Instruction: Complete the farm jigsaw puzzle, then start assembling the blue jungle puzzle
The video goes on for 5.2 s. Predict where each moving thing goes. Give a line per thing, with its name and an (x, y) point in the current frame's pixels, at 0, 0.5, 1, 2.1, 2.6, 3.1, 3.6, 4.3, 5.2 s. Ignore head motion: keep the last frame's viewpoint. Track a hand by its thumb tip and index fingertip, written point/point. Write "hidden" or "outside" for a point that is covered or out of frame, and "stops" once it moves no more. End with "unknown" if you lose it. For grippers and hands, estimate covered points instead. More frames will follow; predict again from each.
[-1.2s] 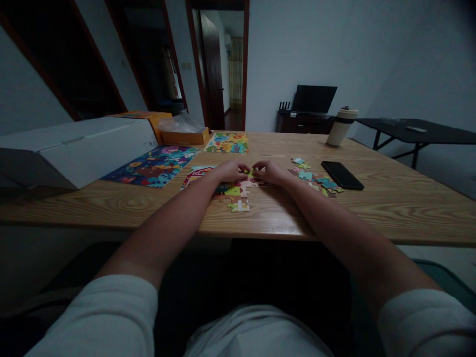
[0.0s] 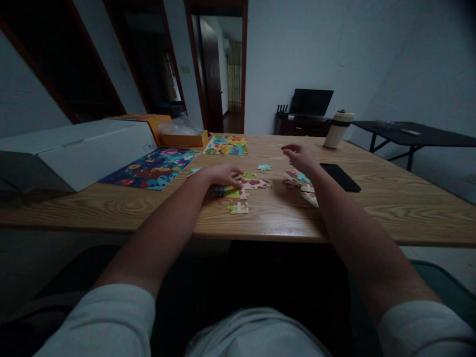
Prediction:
pink cow puzzle piece: (289, 183) (289, 183) (291, 183) (264, 189) (258, 194) (263, 195) (266, 196) stops
left hand: (241, 187)/(243, 175) (243, 191)/(246, 181) (243, 184)/(244, 175) (254, 193)/(256, 186) (253, 191)/(255, 188) (249, 188)/(250, 181) (248, 188)/(250, 181) (248, 188)/(250, 181) (238, 171)/(238, 169)
right hand: (283, 152)/(279, 151) (303, 138)/(298, 136) (297, 188)/(293, 177) (272, 187)/(268, 183) (265, 199)/(258, 191) (269, 200)/(263, 193) (271, 201)/(268, 192) (273, 199)/(268, 191) (323, 145)/(318, 142)

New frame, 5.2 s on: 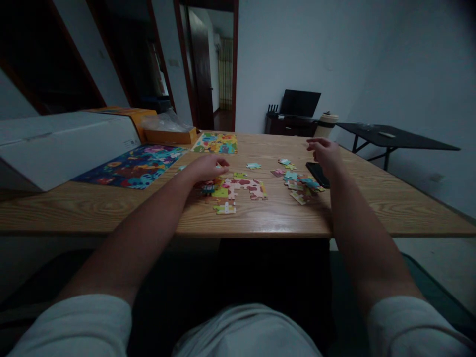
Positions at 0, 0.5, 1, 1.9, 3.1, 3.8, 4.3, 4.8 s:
white fence puzzle piece: (299, 197) (299, 197) (299, 197) (299, 197) (299, 197) (299, 197) (299, 197) (289, 198)
left hand: (227, 170)/(227, 168) (222, 169)/(223, 168) (218, 168)/(218, 166) (211, 174)/(211, 170) stops
right hand: (309, 145)/(305, 143) (275, 176)/(278, 171) (287, 160)/(288, 157) (305, 187)/(303, 178) (306, 164)/(301, 165) (290, 178)/(294, 177) (298, 182)/(299, 183) (292, 200)/(291, 201)

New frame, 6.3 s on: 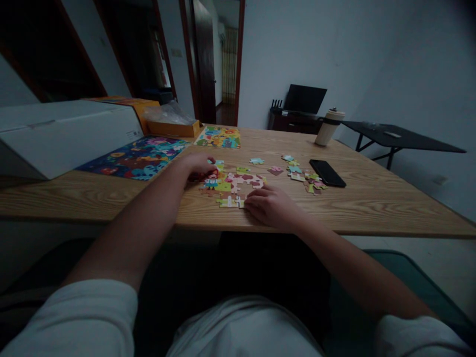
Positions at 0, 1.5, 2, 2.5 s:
brown and green corner puzzle piece: (312, 188) (312, 188) (287, 197) (287, 197)
right hand: (249, 208)/(245, 209) (316, 196)/(313, 194) (298, 205)/(292, 201) (302, 205)/(293, 199)

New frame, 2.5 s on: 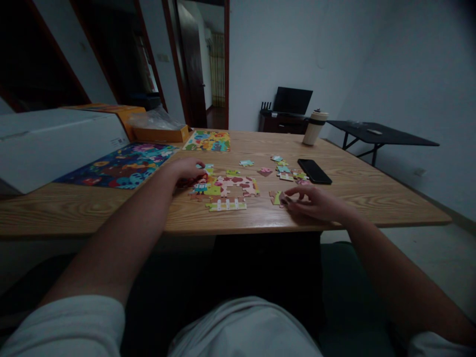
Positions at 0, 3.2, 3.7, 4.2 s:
right hand: (291, 204)/(283, 199) (256, 220)/(244, 209) (260, 218)/(249, 200) (266, 179)/(262, 175)

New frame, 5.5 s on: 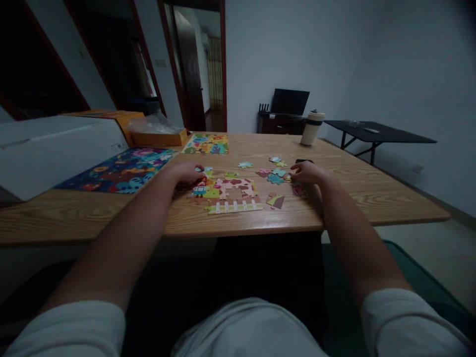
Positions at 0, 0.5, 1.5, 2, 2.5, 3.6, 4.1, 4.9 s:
pink and green puzzle piece: (299, 191) (299, 191) (299, 191) (299, 191) (299, 191) (171, 209) stops
left hand: (205, 178)/(205, 174) (202, 175)/(202, 169) (199, 185)/(202, 180) (219, 207)/(218, 187) (218, 206)/(221, 190) (166, 214)/(166, 207) (167, 218)/(174, 208) (167, 217)/(170, 207)
right hand: (292, 177)/(291, 173) (287, 181)/(292, 182) (286, 177)/(288, 173) (284, 170)/(285, 170) (289, 174)/(288, 173) (227, 285)/(216, 282) (230, 280)/(220, 281) (229, 279)/(220, 279)

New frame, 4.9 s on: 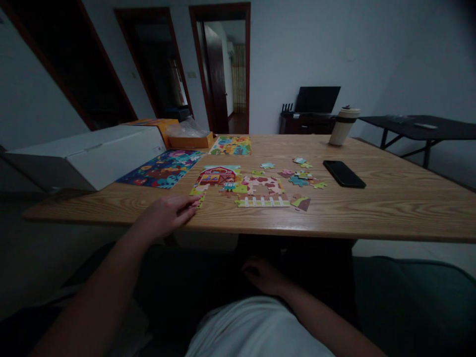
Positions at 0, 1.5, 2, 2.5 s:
left hand: (196, 209)/(198, 201) (202, 200)/(203, 187) (203, 203)/(202, 198) (207, 197)/(201, 186)

